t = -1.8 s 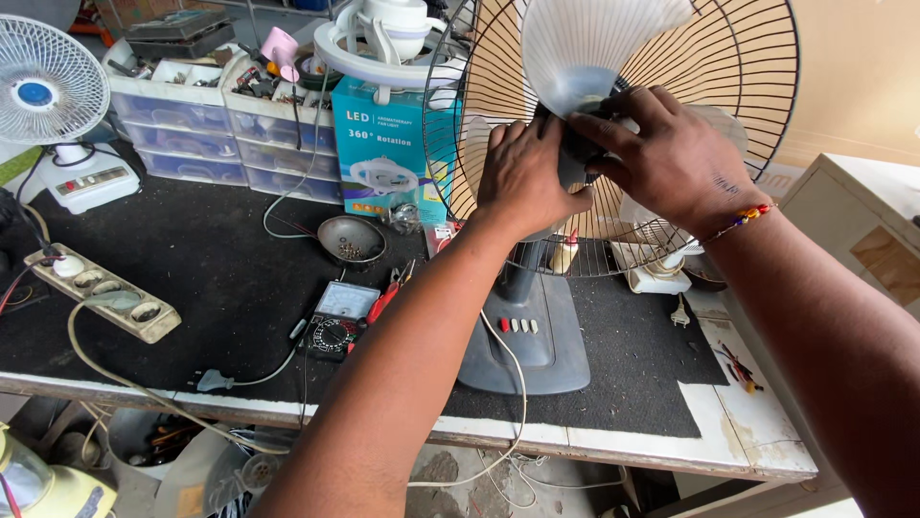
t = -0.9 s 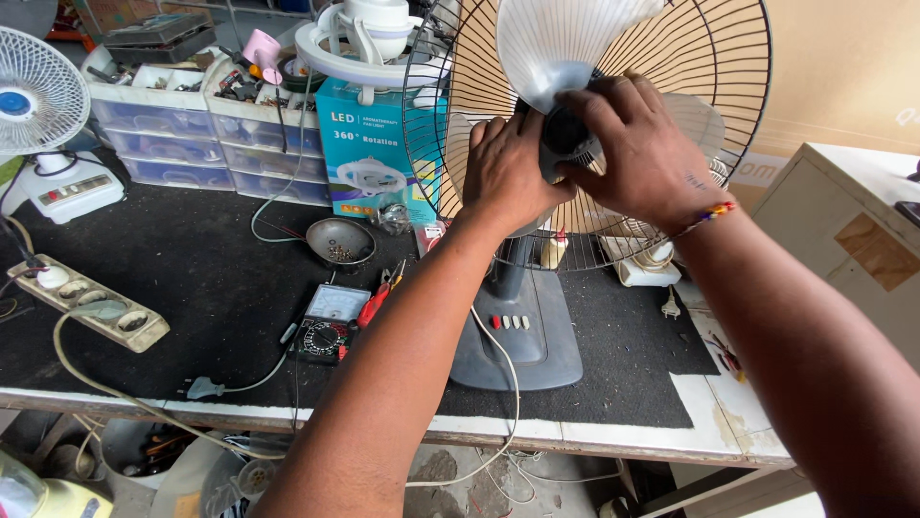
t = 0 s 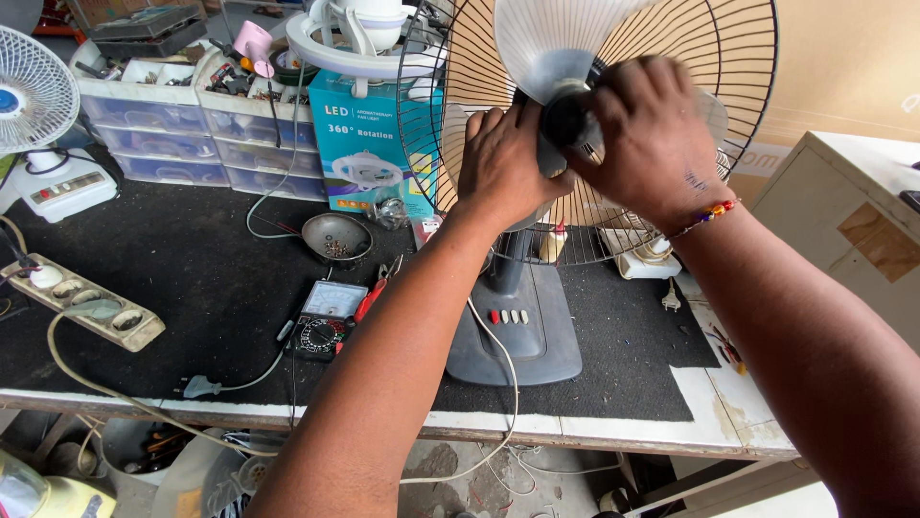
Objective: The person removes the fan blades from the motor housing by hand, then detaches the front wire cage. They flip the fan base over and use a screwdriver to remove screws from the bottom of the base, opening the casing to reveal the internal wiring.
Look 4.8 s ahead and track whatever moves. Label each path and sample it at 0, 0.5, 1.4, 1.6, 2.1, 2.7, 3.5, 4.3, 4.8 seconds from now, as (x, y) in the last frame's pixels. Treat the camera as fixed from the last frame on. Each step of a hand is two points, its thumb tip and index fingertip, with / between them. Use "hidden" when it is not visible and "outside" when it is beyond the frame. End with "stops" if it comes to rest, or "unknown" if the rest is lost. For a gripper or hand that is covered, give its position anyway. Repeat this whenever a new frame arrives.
right hand: (563, 149)/(596, 104) (563, 145)/(565, 104) (579, 162)/(570, 99) (554, 156)/(608, 111) (574, 168)/(572, 104) (566, 164)/(577, 98) (564, 171)/(609, 109) (562, 168)/(592, 76) (571, 163)/(590, 91)

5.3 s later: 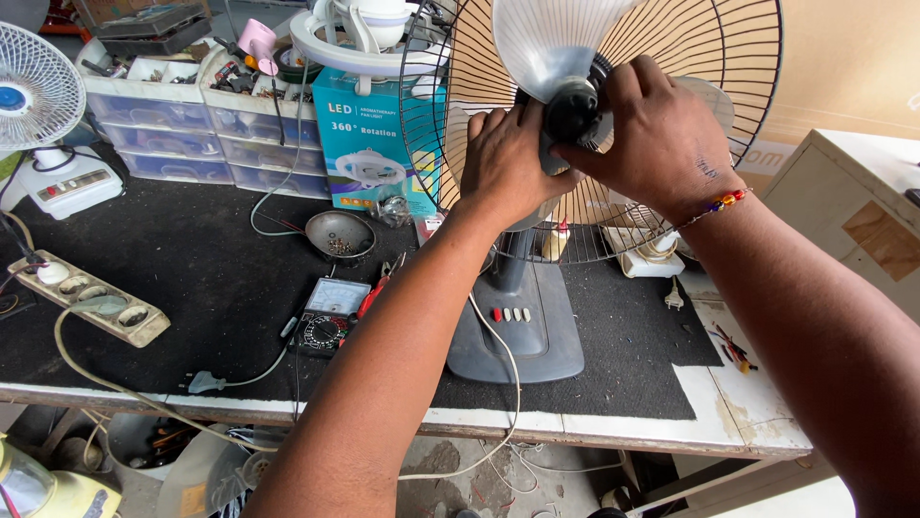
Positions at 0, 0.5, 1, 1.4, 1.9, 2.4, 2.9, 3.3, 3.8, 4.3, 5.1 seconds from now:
right hand: (562, 154)/(617, 101) (571, 173)/(552, 99) (558, 149)/(603, 88) (549, 152)/(598, 94) (566, 167)/(587, 99) (557, 158)/(587, 74) (550, 143)/(605, 97) (553, 149)/(595, 88) (576, 173)/(567, 98) (561, 167)/(590, 77) (568, 161)/(564, 98)

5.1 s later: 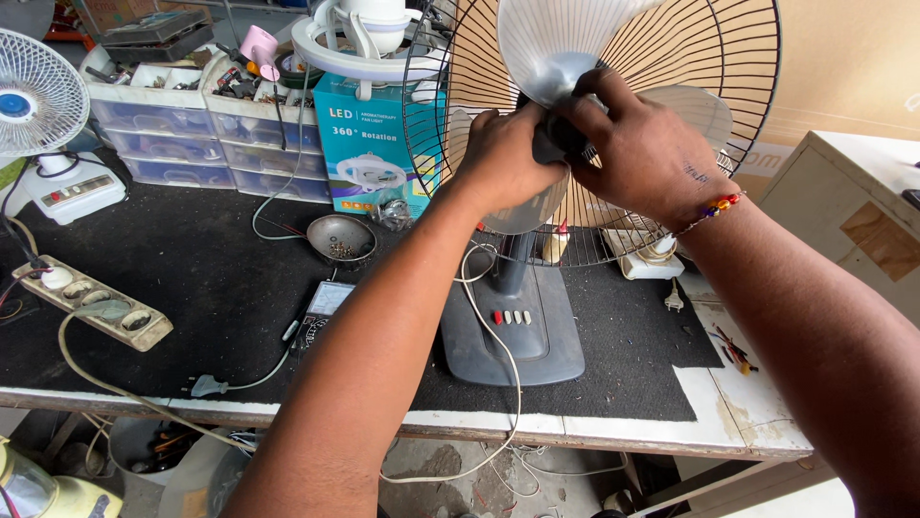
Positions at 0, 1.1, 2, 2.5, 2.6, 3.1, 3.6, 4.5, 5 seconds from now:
translucent three-blade fan propeller: (569, 118) (568, 116) (573, 114) (577, 123) (577, 123) (595, 137) (743, 362) (642, 349) (633, 352)
black blade retaining cap: (566, 129) (575, 126) hidden hidden hidden hidden hidden (712, 419) hidden
black wire fan cage: (589, 91) (589, 91) (589, 91) (589, 91) (589, 91) (589, 91) (589, 91) (589, 91) (571, 104)
left hand: (566, 168)/(551, 127) (554, 110)/(554, 116) (544, 125)/(540, 75) (580, 91)/(603, 35) (582, 91)/(603, 37) (582, 115)/(606, 81) (559, 147)/(598, 74) (514, 162)/(486, 80) (497, 220)/(490, 199)
right hand: (569, 164)/(564, 102) (567, 122)/(602, 110) (538, 154)/(588, 107) (549, 162)/(598, 128) (550, 166)/(594, 129) (567, 175)/(628, 132) (718, 369)/(750, 368) (637, 343)/(655, 334) (547, 145)/(597, 82)

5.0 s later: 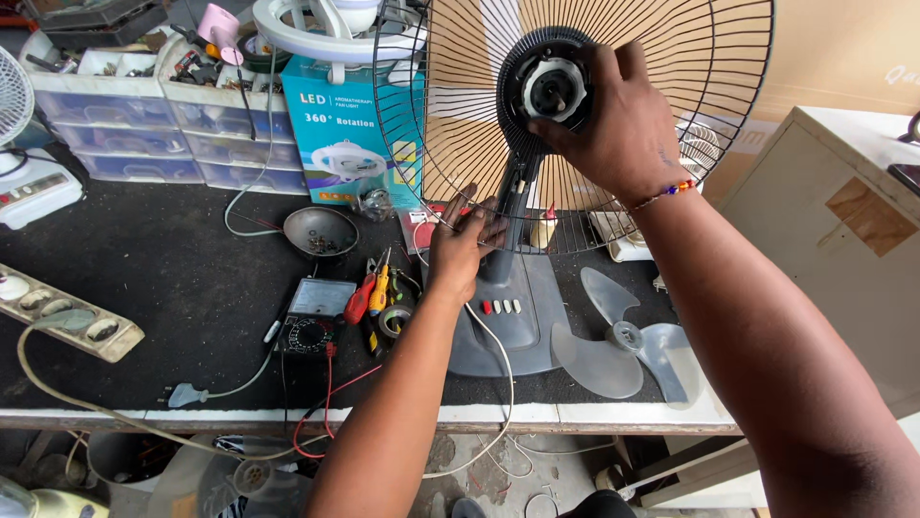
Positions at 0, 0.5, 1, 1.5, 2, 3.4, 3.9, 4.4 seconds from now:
right hand: (533, 130)/(584, 61) (528, 127)/(556, 65) (534, 134)/(555, 70) (519, 114)/(569, 56) (524, 136)/(554, 64) (529, 141)/(530, 71) (534, 141)/(522, 81) (514, 124)/(564, 56)

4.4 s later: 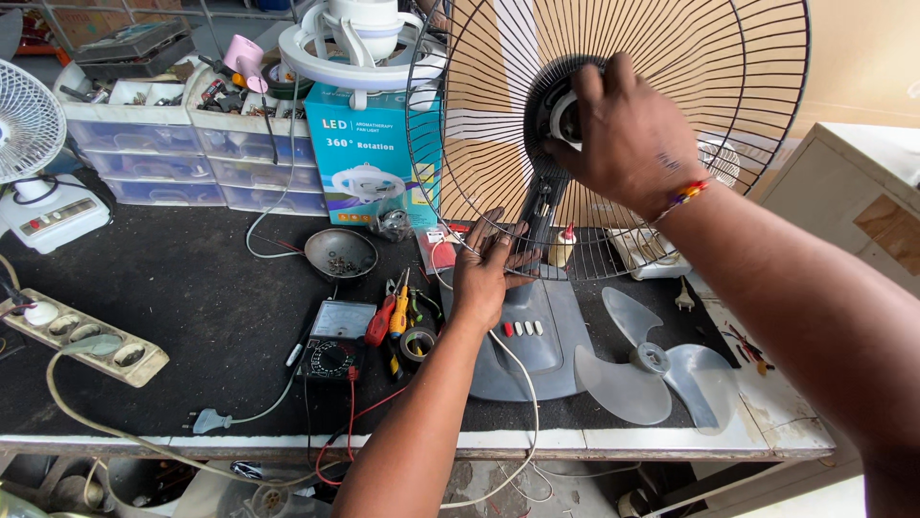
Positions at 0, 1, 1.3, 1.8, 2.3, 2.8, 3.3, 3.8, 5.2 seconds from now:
right hand: (541, 148)/(590, 80) (528, 155)/(582, 79) (534, 154)/(587, 72) (564, 163)/(571, 109) (549, 152)/(586, 85) (541, 171)/(564, 87) (561, 166)/(528, 126) (544, 149)/(580, 88) (546, 159)/(584, 69)

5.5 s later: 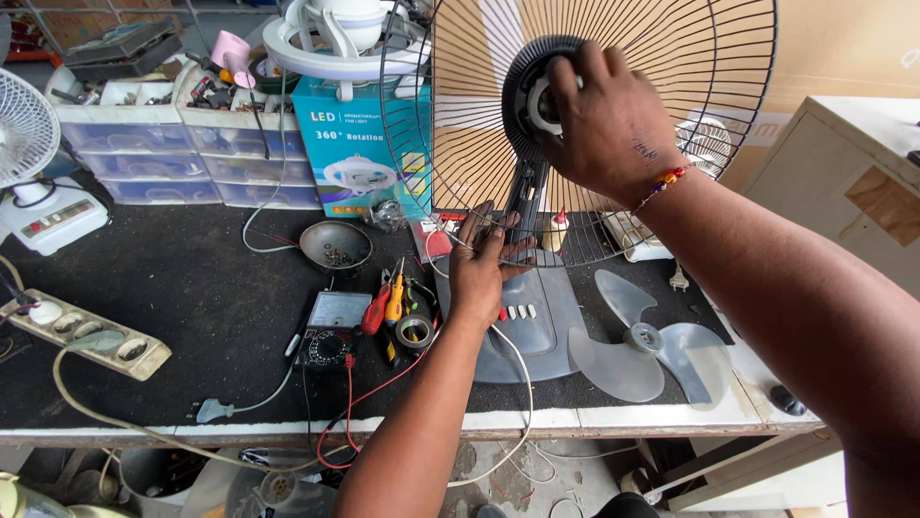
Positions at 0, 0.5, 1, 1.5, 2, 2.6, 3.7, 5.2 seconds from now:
white plastic locking ring: (551, 105) (550, 104) (549, 105) (548, 111) (590, 183) (645, 249) (694, 368) hidden
black wire fan cage: (563, 95) (563, 94) (563, 95) (565, 96) (598, 114) (631, 249) (507, 396) (648, 326)
left hand: (499, 230)/(490, 205) (500, 231)/(488, 206) (502, 229)/(491, 207) (503, 232)/(491, 207) (514, 258)/(502, 225) (581, 425)/(559, 363) outside/(434, 490) (598, 395)/(593, 384)
right hand: (535, 141)/(561, 74) (529, 147)/(561, 48) (564, 155)/(517, 94) (543, 157)/(537, 83) (604, 131)/(594, 83) (647, 286)/(633, 233) (675, 372)/(677, 346) (809, 333)/(820, 318)

